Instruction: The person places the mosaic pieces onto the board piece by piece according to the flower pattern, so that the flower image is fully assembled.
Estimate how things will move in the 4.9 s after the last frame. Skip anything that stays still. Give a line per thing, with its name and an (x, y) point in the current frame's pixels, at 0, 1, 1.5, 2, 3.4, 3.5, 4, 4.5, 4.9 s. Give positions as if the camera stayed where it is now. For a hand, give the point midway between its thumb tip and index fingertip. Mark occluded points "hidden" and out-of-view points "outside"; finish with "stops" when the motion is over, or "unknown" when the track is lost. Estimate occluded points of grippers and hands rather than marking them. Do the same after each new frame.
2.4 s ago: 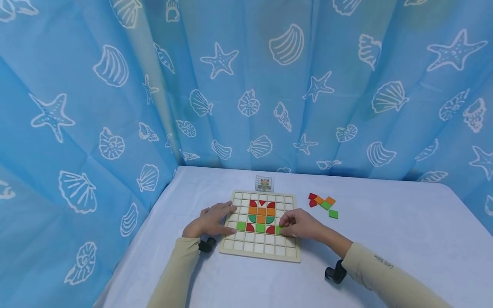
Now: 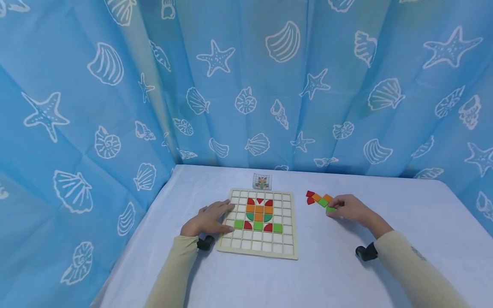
green square tile: (330, 210) (333, 207) (333, 205) (318, 199) (258, 233) stops
right hand: (327, 209) (330, 206) (330, 206) (316, 196) (260, 226) (260, 226) (260, 227) (260, 231) (260, 232)

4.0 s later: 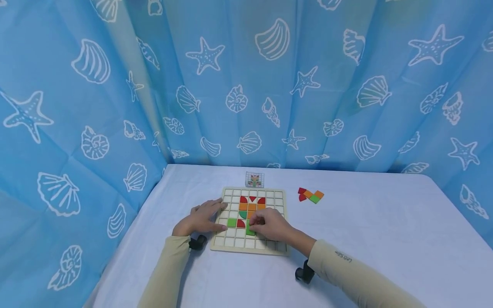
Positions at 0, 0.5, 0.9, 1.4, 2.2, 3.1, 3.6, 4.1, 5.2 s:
right hand: (253, 225) (253, 229) (253, 229) (257, 218) (289, 198) (318, 191) stops

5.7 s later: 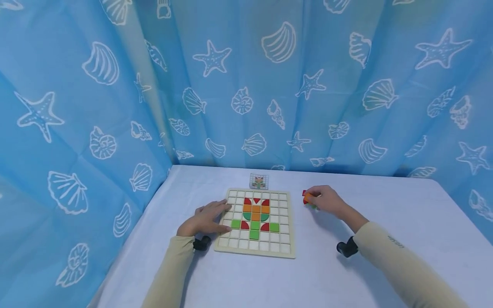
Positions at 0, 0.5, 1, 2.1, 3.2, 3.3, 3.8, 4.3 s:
orange square tile: (307, 198) (281, 204) (256, 209) (245, 231) stops
right hand: (306, 195) (281, 202) (262, 208) (248, 227) (260, 215) (266, 213) (293, 202) (307, 197)

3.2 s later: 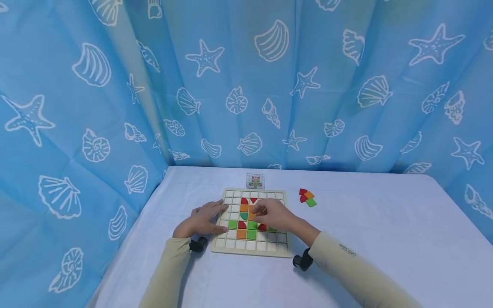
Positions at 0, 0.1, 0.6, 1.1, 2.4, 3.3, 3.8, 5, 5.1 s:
red quarter-circle tile: (303, 198) (303, 198) (303, 198) (303, 198) (302, 195) (297, 196) (283, 198) (235, 225) (232, 229)
right hand: (256, 214) (262, 212) (290, 200) (304, 195) (302, 196) (295, 197) (283, 198) (238, 223) (236, 225)

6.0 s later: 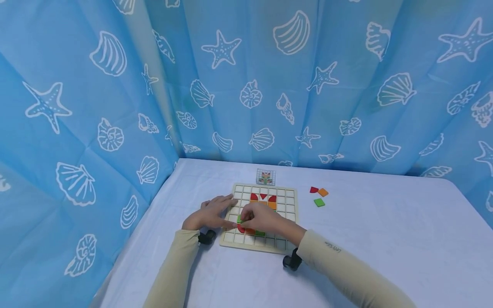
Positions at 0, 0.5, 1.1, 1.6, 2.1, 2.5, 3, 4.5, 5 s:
orange square tile: (324, 192) (324, 192) (324, 192) (323, 193) (323, 193) (323, 193) (326, 192) (308, 199) (283, 212)
right hand: (244, 221) (265, 208) (293, 201) (317, 192) (326, 189) (324, 188) (324, 190) (308, 196) (284, 209)

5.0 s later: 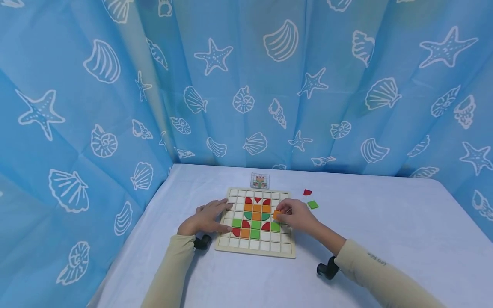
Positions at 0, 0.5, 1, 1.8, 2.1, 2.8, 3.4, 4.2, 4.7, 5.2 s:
orange square tile: (277, 215) (267, 229) (265, 234) stops
right hand: (278, 211) (269, 223) (267, 229) (252, 221) (247, 223) (250, 216) (278, 197) (309, 187) (307, 191) (311, 190)

